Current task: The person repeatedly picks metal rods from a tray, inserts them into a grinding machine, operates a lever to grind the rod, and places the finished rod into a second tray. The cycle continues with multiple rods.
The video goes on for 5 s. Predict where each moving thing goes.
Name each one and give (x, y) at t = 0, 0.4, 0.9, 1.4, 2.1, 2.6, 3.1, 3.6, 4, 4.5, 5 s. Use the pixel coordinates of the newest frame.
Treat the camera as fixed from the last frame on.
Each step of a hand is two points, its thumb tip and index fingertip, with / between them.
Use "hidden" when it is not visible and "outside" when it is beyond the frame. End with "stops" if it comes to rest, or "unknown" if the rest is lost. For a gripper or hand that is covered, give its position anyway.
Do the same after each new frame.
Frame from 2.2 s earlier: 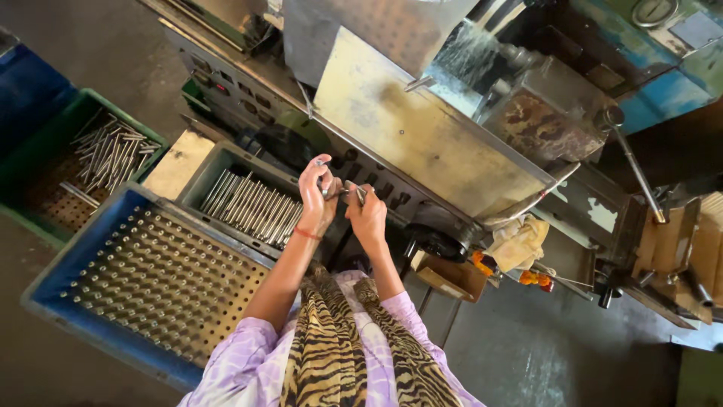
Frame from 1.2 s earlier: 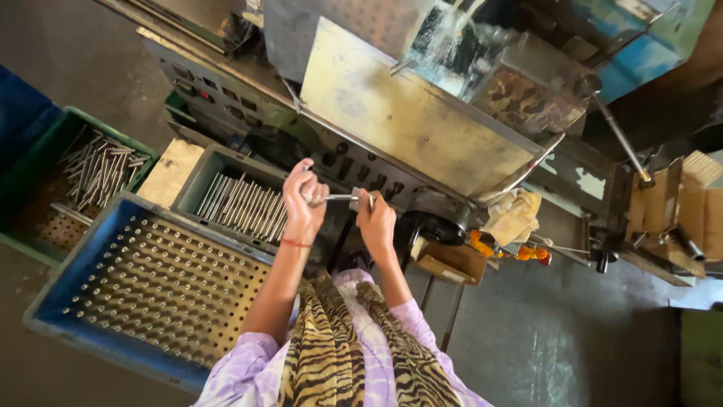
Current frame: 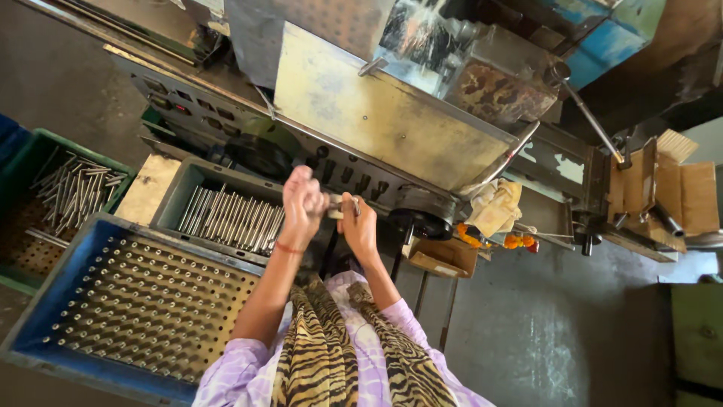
steel rod: (332, 203) (278, 172) (280, 201) (304, 184) (274, 213) (251, 219) hidden hidden hidden hidden hidden
steel rod: hidden hidden hidden hidden hidden hidden hidden hidden (223, 248) (339, 206) (344, 194)
metal ring clamp with screw: (310, 203) (242, 180) (304, 176) (311, 182) (280, 210) (349, 167) (385, 206) (363, 211) (350, 210) (346, 196) (355, 192)
small metal snap gauge: (342, 207) (420, 161) (482, 105) (472, 115) stops
left hand: (312, 182)/(305, 182) (247, 158)/(247, 172) (318, 181)/(296, 178) (322, 174)/(315, 192) (288, 192)/(287, 210) (256, 206)/(255, 204) (227, 260)/(224, 267) (236, 267)/(236, 274) (213, 234)/(218, 232) (348, 202)/(347, 189) (360, 196)/(357, 186)
right hand: (343, 199)/(342, 213) (419, 152)/(414, 155) (471, 96)/(485, 103) (355, 181)/(352, 188) (305, 200)/(301, 199) (367, 177)/(365, 176) (402, 214)/(402, 212) (379, 220)/(378, 216) (365, 219)/(366, 213) (368, 207)/(366, 200) (386, 198)/(373, 212)

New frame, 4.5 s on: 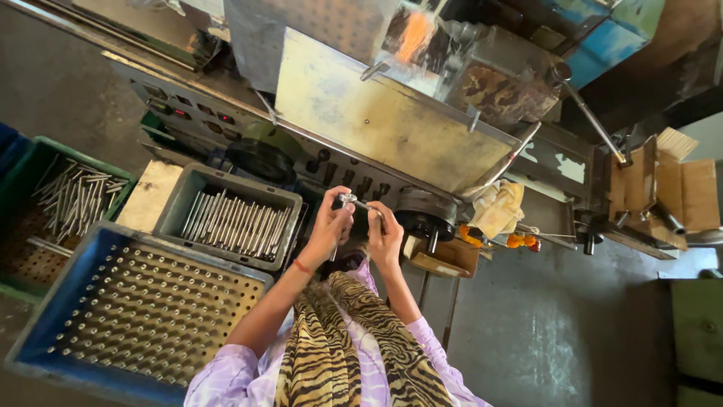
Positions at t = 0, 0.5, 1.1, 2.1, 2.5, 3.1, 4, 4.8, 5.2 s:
steel rod: hidden hidden hidden (420, 15) (416, 17) (422, 34) (403, 22) (378, 80) (271, 178)
steel rod: (342, 210) (347, 199) (368, 182) (434, 95) (408, 56) (419, 44) (409, 27) (419, 13) (419, 13)
metal ring clamp with screw: (349, 200) (357, 196) (377, 178) (447, 62) (430, 44) (405, 19) (384, 21) (401, 1) (401, 1)
metal ring clamp with screw: hidden hidden hidden (400, 2) (397, 6) (413, 6) (385, 12) (376, 60) (299, 164)
long steel lever: (594, 122) (594, 122) (594, 122) (594, 122) (573, 134) (576, 134) (585, 122) (595, 121) (595, 121)
left hand: (351, 207)/(349, 194) (363, 201)/(360, 190) (390, 184)/(385, 175) (454, 56)/(446, 58) (418, 21)/(407, 10) (427, 17)/(417, 9) (409, 13)/(386, 5) (382, 74)/(377, 88) (310, 160)/(302, 164)
right hand: (371, 211)/(369, 205) (389, 202)/(375, 216) (399, 194)/(401, 190) (564, 122)/(560, 129) (602, 150)/(594, 173) (611, 157)/(601, 178) (604, 156)/(598, 175) (509, 242)/(500, 246) (475, 136)/(485, 142)

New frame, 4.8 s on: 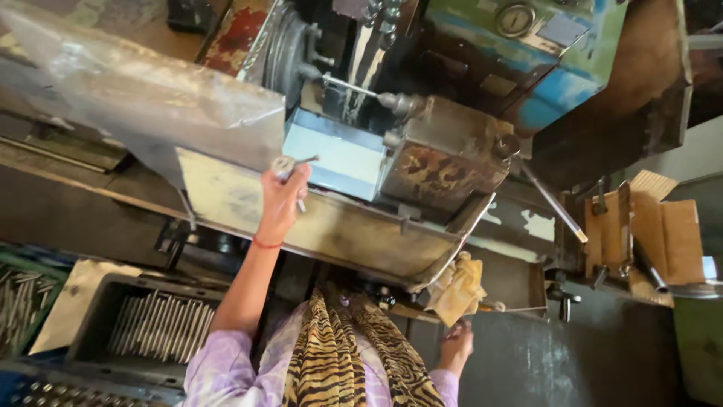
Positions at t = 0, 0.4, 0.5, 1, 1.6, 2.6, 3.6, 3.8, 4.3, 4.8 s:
steel rod: (291, 188) (197, 284) (205, 286) (239, 290) (223, 322) (222, 291) (238, 297) (214, 308) (160, 320) (162, 303)
metal ring clamp with screw: (287, 166) (230, 263) (219, 264) (218, 292) (199, 318) (179, 301) (244, 298) (220, 305) (167, 314) (225, 259)
small metal snap gauge: (407, 216) (407, 216) (399, 209) (231, 314) (214, 353) (330, 278) (414, 222) stops
left hand: (305, 169)/(301, 183) (247, 250)/(240, 253) (236, 254)/(233, 265) (219, 267)/(223, 251) (205, 283)/(210, 273) (176, 273)/(183, 266) (262, 268)/(259, 293) (242, 276)/(239, 302) (188, 280)/(190, 303) (184, 295)/(176, 289)
right hand: (478, 311)/(468, 317) (426, 208)/(439, 211) (397, 188)/(413, 195) (258, 281)/(264, 280) (255, 302)/(255, 312) (355, 250)/(348, 255) (289, 275)/(283, 289) (272, 277)/(268, 290) (213, 291)/(215, 284) (274, 256)/(278, 250)

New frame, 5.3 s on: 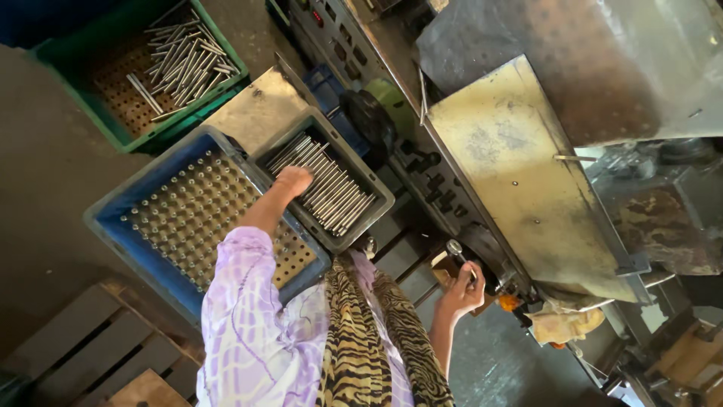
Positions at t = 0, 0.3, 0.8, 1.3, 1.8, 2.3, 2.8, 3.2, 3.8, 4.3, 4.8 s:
steel rod: hidden hidden hidden hidden hidden hidden hidden (321, 211) (500, 258) (502, 278) (496, 268)
metal ring clamp with screw: (456, 251) (443, 254) (431, 249) (431, 258) (439, 268) (445, 255) (453, 253) (461, 246) (514, 261) (503, 271) (500, 264)
left hand: (314, 174)/(315, 174) (331, 144)/(336, 142) (333, 168)/(342, 160) (338, 156)/(336, 155) (342, 186)/(344, 180) (332, 185)/(334, 181) (275, 233)/(271, 236) (314, 197)/(315, 185) (508, 266)/(512, 246) (506, 290)/(511, 275) (510, 282)/(508, 269)
right hand: (467, 266)/(468, 264) (451, 269)/(454, 266) (439, 266)/(442, 263) (436, 274)/(440, 270) (443, 283)/(446, 280) (447, 268)/(451, 265) (455, 264)/(459, 260) (468, 257)/(469, 251) (514, 278)/(519, 272) (513, 273)/(493, 279) (501, 281)/(500, 274)

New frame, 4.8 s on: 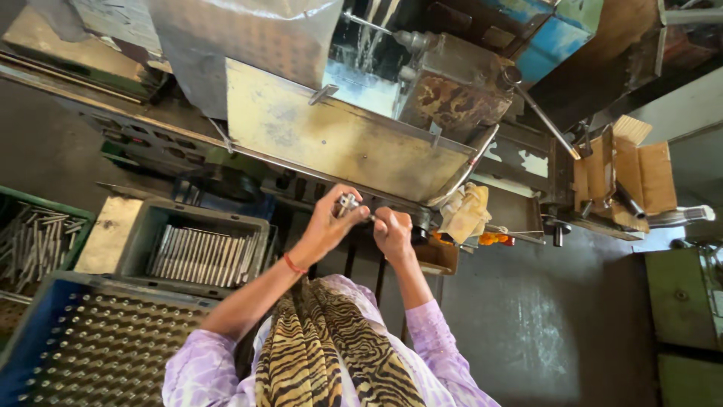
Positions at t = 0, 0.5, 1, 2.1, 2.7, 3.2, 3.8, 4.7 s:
steel rod: (368, 25) (368, 25) (368, 25) (366, 28) (358, 44) (353, 37) (374, 46) (239, 208)
steel rod: (343, 207) (330, 219) (328, 223) (368, 73) (360, 54) (362, 39) (372, 25) (372, 25)
metal ring clamp with screw: hidden hidden hidden (339, 27) (336, 34) (326, 34) (364, 33) (248, 205)
metal ring clamp with screw: (351, 203) (336, 215) (342, 197) hidden (346, 34) (341, 29) (353, 7) hidden
left hand: (366, 210)/(358, 202) (353, 224)/(347, 215) (356, 197)/(353, 193) (374, 34)/(362, 33) (356, 23)/(341, 20) (354, 20)/(336, 21) (379, 42)/(372, 52) (254, 190)/(252, 214)
right hand: (375, 217)/(378, 215) (359, 231)/(364, 229) (375, 230)/(380, 232) (560, 137)/(564, 154) (569, 149)/(563, 166) (562, 155)/(559, 171) (473, 241)/(472, 243) (277, 195)/(276, 210)

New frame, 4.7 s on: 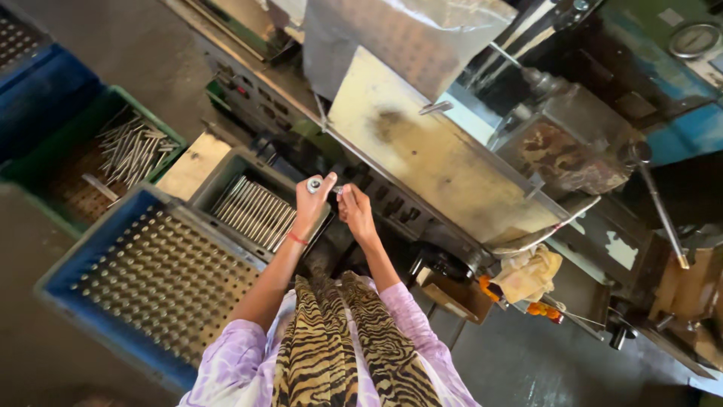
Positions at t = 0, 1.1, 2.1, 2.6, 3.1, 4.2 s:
steel rod: (314, 187) (294, 201) hidden hidden hidden hidden
metal ring clamp with screw: (320, 185) (305, 194) (422, 266) (412, 235) (404, 229) (411, 248)
handful of steel rods: hidden hidden (309, 236) (307, 239) (302, 243) (258, 206)
left hand: (330, 174)/(321, 195) (314, 195)/(312, 202) (323, 226)/(304, 224) (321, 240)/(317, 245) (316, 239)/(306, 232) (232, 203)/(248, 215)
right hand: (350, 186)/(343, 199) (323, 193)/(325, 189) (434, 275)/(437, 272) (423, 244)/(426, 242) (415, 238)/(419, 235) (420, 256)/(424, 254)

